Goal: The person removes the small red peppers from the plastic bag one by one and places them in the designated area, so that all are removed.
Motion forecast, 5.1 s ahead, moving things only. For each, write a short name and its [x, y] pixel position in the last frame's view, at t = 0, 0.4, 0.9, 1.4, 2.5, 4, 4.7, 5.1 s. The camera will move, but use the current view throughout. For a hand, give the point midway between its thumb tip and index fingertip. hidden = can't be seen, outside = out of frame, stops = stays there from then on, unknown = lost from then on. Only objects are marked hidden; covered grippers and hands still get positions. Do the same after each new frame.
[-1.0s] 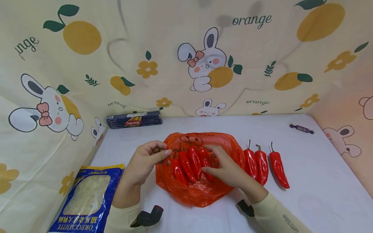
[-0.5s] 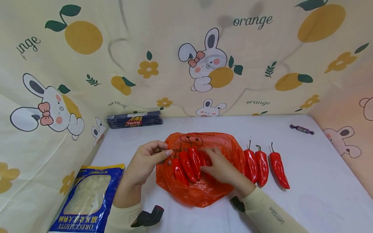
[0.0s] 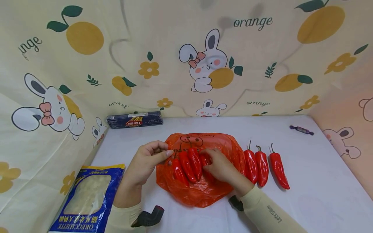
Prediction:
small red pepper: [205, 160] [206, 161] [205, 162] [216, 158] [275, 157] [287, 169] stops
right hand: [205, 160] [207, 156] [208, 154] [220, 150] [280, 148] [289, 160] [303, 147] [293, 145]

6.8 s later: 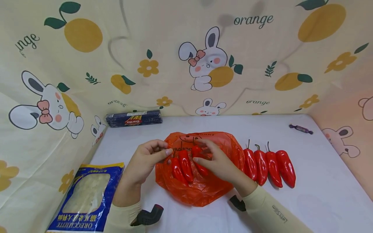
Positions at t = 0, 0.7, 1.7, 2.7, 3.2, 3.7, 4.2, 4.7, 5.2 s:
small red pepper: [199, 159] [196, 158] [197, 165] [203, 165] [217, 164] [239, 163] [264, 162] [284, 159] [302, 164]
right hand: [198, 151] [194, 158] [196, 159] [204, 158] [220, 158] [243, 155] [268, 154] [290, 150] [302, 154]

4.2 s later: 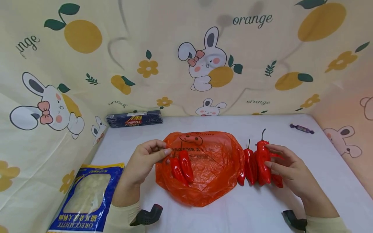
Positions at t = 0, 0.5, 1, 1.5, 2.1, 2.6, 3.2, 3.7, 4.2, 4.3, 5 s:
small red pepper: [263, 162] [284, 159] [303, 165] [299, 170] stops
right hand: [268, 154] [290, 150] [303, 154] [304, 157] [312, 155] [306, 145] [256, 149] [214, 158] [192, 156] [190, 155] [184, 162]

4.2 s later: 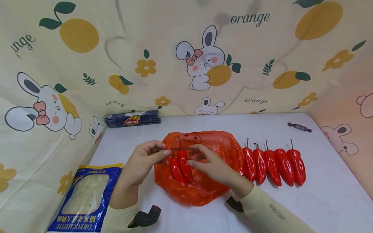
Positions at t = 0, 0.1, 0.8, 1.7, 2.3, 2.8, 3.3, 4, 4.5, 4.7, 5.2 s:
small red pepper: [185, 165] [185, 165] [184, 167] [186, 171] [188, 168] [196, 165] [209, 164] [235, 161] [259, 160] [272, 158] [298, 158]
right hand: [191, 155] [189, 155] [183, 161] [186, 165] [188, 159] [196, 156] [211, 158] [238, 153] [263, 150] [277, 148] [305, 147]

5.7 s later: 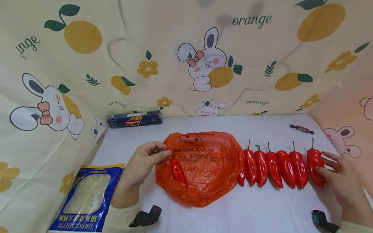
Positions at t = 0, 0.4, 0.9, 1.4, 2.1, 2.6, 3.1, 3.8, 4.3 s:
right hand: [321, 155] [320, 160] [323, 159] [337, 154] [293, 147] [252, 156] [220, 163] [189, 154] [177, 159]

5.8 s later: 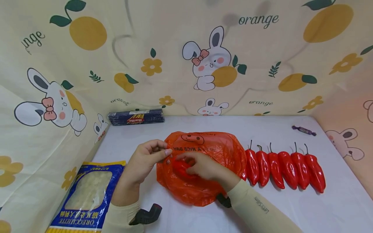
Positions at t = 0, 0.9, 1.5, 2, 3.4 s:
small red pepper: [182, 169] [198, 165] [209, 161] [221, 160] hidden
right hand: [184, 166] [200, 160] [213, 158] [225, 159] unknown

